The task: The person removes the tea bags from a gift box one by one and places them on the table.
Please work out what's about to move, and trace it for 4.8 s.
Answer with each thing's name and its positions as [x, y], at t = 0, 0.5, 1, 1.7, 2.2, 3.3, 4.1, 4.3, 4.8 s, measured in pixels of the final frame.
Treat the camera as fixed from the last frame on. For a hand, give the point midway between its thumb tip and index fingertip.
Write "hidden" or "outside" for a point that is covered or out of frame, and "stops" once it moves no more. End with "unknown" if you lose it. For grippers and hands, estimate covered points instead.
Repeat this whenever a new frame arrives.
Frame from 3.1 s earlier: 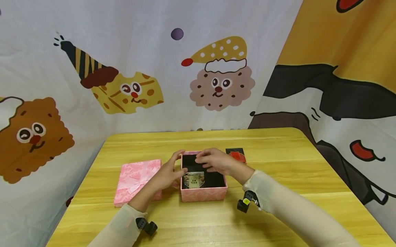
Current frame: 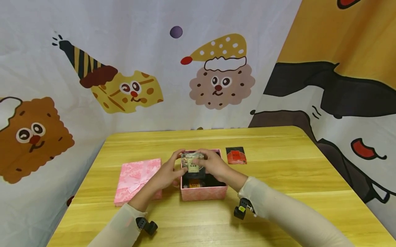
tea bag with cream label: [194, 166] [196, 163] [211, 156] [231, 152] [237, 156] [240, 176] [241, 180] stops
right hand: [193, 159] [196, 156] [212, 147] [233, 143] [241, 146] [243, 166] [244, 170] stops

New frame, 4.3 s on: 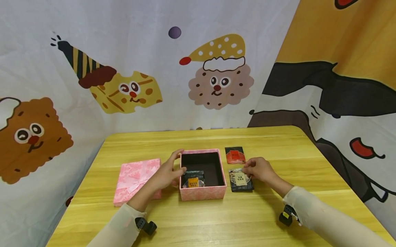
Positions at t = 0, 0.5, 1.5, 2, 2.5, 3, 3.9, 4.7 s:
right hand: [244, 170] [245, 171] [241, 164] [237, 162] [234, 159] [224, 158] [204, 159] [192, 164]

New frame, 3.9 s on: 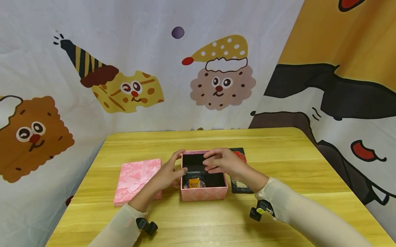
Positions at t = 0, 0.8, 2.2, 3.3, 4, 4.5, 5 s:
tea bag with orange label: [194, 180] [194, 180] [194, 177] [194, 172] [198, 165] [207, 166] [216, 164]
right hand: [206, 160] [194, 164] [191, 176] [192, 166] [198, 161] [209, 162] [221, 158]

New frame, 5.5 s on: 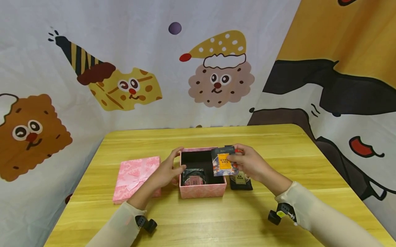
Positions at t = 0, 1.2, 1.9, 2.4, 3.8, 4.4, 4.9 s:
tea bag with orange label: [225, 161] [245, 176] [245, 190] [246, 202] [246, 208] stops
right hand: [229, 156] [252, 168] [252, 181] [252, 193] [255, 196] [253, 188] [246, 181]

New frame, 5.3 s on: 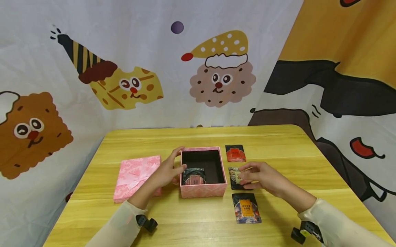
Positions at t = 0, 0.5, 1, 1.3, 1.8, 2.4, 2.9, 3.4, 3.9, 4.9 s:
tea bag with pink label: [194, 177] [194, 177] [194, 177] [194, 177] [194, 177] [194, 177] [194, 177] [194, 175] [193, 174] [193, 169]
right hand: [240, 173] [232, 166] [216, 164] [206, 163] [197, 161] [191, 162] [192, 162] [193, 163] [192, 167] [194, 162]

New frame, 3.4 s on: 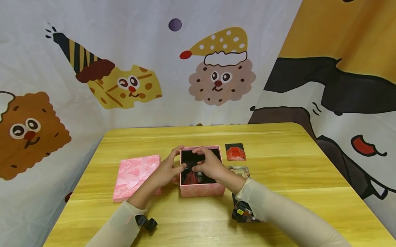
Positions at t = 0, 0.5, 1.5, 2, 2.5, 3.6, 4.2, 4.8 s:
tea bag with pink label: [194, 175] [193, 174] [193, 169] [202, 157] [216, 149] [247, 141] [256, 142] [259, 147]
right hand: [192, 162] [192, 167] [193, 162] [204, 149] [222, 140] [255, 135] [264, 137] [267, 141]

